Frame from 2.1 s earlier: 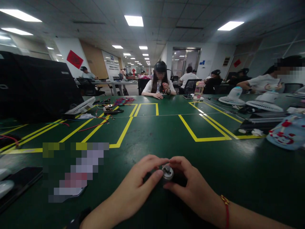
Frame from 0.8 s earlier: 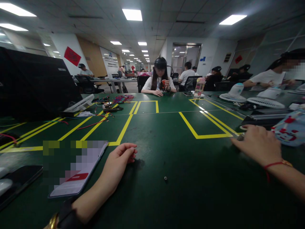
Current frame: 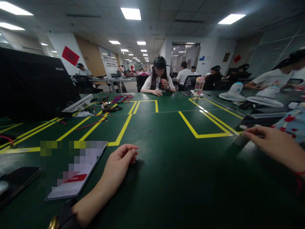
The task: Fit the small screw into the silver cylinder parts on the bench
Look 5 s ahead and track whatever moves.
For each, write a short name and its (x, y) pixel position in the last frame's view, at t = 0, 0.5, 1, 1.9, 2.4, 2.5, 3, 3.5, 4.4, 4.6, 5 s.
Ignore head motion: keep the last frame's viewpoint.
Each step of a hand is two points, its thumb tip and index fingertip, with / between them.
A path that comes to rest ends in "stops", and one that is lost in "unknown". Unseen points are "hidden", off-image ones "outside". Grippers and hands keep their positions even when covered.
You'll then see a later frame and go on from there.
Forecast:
silver metal cylinder: (242, 140) (242, 140) (242, 140) (241, 139) (171, 172) (171, 172) (170, 174) (175, 173) (239, 139) stops
small dark screw: hidden hidden hidden hidden (169, 166) (169, 166) (169, 164) (166, 178) (166, 178) hidden hidden
left hand: (136, 149)/(138, 148) (137, 150)/(139, 149) (137, 150)/(139, 149) (137, 151)/(139, 149) (138, 151)/(141, 150) (140, 152)/(143, 150) (167, 164)/(170, 164) (161, 177)/(167, 171) (136, 150)/(138, 149) stops
right hand: (244, 131)/(245, 132) (247, 132)/(249, 132) (246, 134)/(247, 132) (239, 138)/(247, 133) (175, 181)/(170, 167) (175, 183)/(169, 168) (172, 186)/(168, 168) (177, 181)/(175, 163) (171, 181)/(165, 168) (187, 158)/(184, 158) (239, 131)/(240, 132)

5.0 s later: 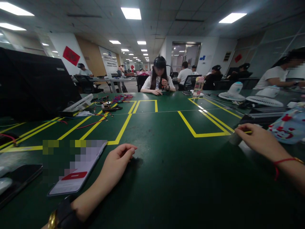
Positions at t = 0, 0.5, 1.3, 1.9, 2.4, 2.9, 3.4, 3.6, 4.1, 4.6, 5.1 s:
silver metal cylinder: (235, 138) (235, 138) (235, 138) (224, 134) (168, 173) (173, 171) (206, 141) (239, 137) (242, 140) stops
small dark screw: hidden hidden hidden hidden (168, 169) (160, 166) (163, 175) (163, 175) hidden hidden hidden
left hand: (135, 148)/(137, 148) (136, 148)/(137, 149) (136, 149)/(138, 148) (136, 149)/(138, 150) (144, 154)/(148, 149) (159, 165)/(162, 164) (139, 151)/(143, 149) (128, 144)/(130, 142) (132, 147)/(133, 145) stops
right hand: (237, 131)/(238, 131) (240, 132)/(242, 133) (241, 133)/(240, 132) (221, 138)/(225, 130) (170, 188)/(167, 161) (175, 183)/(169, 165) (203, 146)/(205, 138) (233, 137)/(239, 135) (171, 182)/(159, 172) (235, 129)/(236, 131) (244, 130)/(246, 130)

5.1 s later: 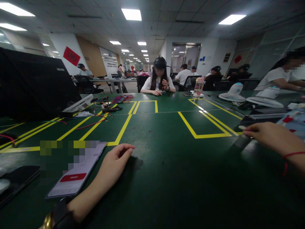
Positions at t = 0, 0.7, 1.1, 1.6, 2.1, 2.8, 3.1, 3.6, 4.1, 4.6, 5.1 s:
silver metal cylinder: (243, 141) (243, 141) (243, 141) (243, 141) (243, 139) (167, 171) (169, 170) (186, 154) (242, 133) (243, 137) (243, 137)
small dark screw: hidden hidden hidden hidden hidden (167, 167) (161, 154) (164, 175) (164, 175) hidden hidden
left hand: (133, 148)/(134, 148) (133, 149)/(135, 149) (133, 148)/(135, 148) (133, 148)/(135, 149) (133, 148)/(134, 149) (153, 160)/(158, 155) (161, 159)/(164, 159) (156, 168)/(160, 161) (134, 148)/(136, 146) stops
right hand: (245, 131)/(247, 130) (246, 131)/(248, 131) (244, 132)/(248, 132) (245, 134)/(245, 133) (237, 136)/(243, 133) (168, 183)/(170, 156) (171, 182)/(167, 160) (186, 159)/(186, 145) (228, 135)/(240, 126) (193, 145)/(189, 145) (244, 129)/(244, 130)

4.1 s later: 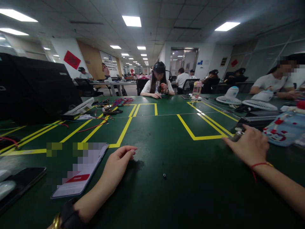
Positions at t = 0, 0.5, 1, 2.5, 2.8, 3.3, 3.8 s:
silver metal cylinder: (237, 134) (238, 138) (238, 138) (181, 158) (167, 171) (169, 172) (179, 163)
small dark screw: (164, 176) hidden hidden hidden (167, 168) (162, 161) (167, 180)
left hand: (135, 149)/(137, 148) (135, 150)/(137, 150) (136, 151)/(137, 150) (137, 151)/(138, 151) (146, 157)/(149, 152) (160, 160)/(161, 164) (158, 167)/(160, 167)
right hand: (224, 137)/(235, 128) (191, 146)/(188, 146) (240, 131)/(239, 132) (187, 159)/(183, 145) (171, 185)/(166, 159) (171, 183)/(165, 165) (181, 167)/(178, 153)

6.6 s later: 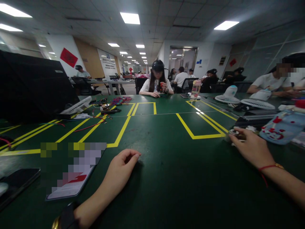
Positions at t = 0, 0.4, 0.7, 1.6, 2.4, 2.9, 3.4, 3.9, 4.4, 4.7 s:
silver metal cylinder: (231, 136) (165, 170) (166, 172) (209, 133) (238, 139) (238, 139) (238, 139) (237, 137) (165, 170) (166, 170)
small dark screw: hidden hidden (166, 168) (164, 177) hidden hidden hidden hidden hidden (166, 165)
left hand: (139, 153)/(141, 156) (140, 154)/(141, 157) (163, 168)/(169, 161) (136, 150)/(139, 150) (137, 152)/(138, 152) (137, 152)/(139, 152) (138, 152)/(139, 152) (137, 152)/(139, 152) (138, 152)/(139, 152) (160, 166)/(167, 159)
right hand: (229, 137)/(233, 131) (171, 183)/(163, 168) (169, 184)/(166, 159) (206, 137)/(209, 131) (179, 159)/(174, 161) (239, 130)/(240, 131) (238, 129)/(244, 131) (233, 134)/(240, 131) (168, 180)/(161, 165) (168, 182)/(167, 156)

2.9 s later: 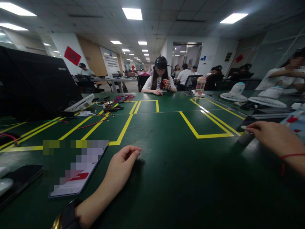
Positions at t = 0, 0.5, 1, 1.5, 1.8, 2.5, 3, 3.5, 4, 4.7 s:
silver metal cylinder: (246, 139) (246, 139) (245, 137) (169, 170) (170, 170) (180, 164) (247, 136) stops
small dark screw: hidden hidden hidden hidden (169, 165) (168, 177) (168, 177) hidden hidden hidden
left hand: (140, 150)/(141, 150) (140, 151)/(142, 151) (140, 151)/(141, 151) (140, 151)/(142, 151) (164, 166)/(170, 159) (162, 174)/(167, 165) (138, 147)/(139, 147) (139, 149)/(140, 150) stops
right hand: (248, 130)/(248, 130) (247, 128)/(253, 131) (241, 133)/(248, 130) (171, 181)/(165, 165) (172, 183)/(171, 156) (182, 167)/(179, 152) (239, 134)/(247, 129) (180, 165)/(177, 164) (251, 131)/(250, 131) (243, 133)/(250, 130)

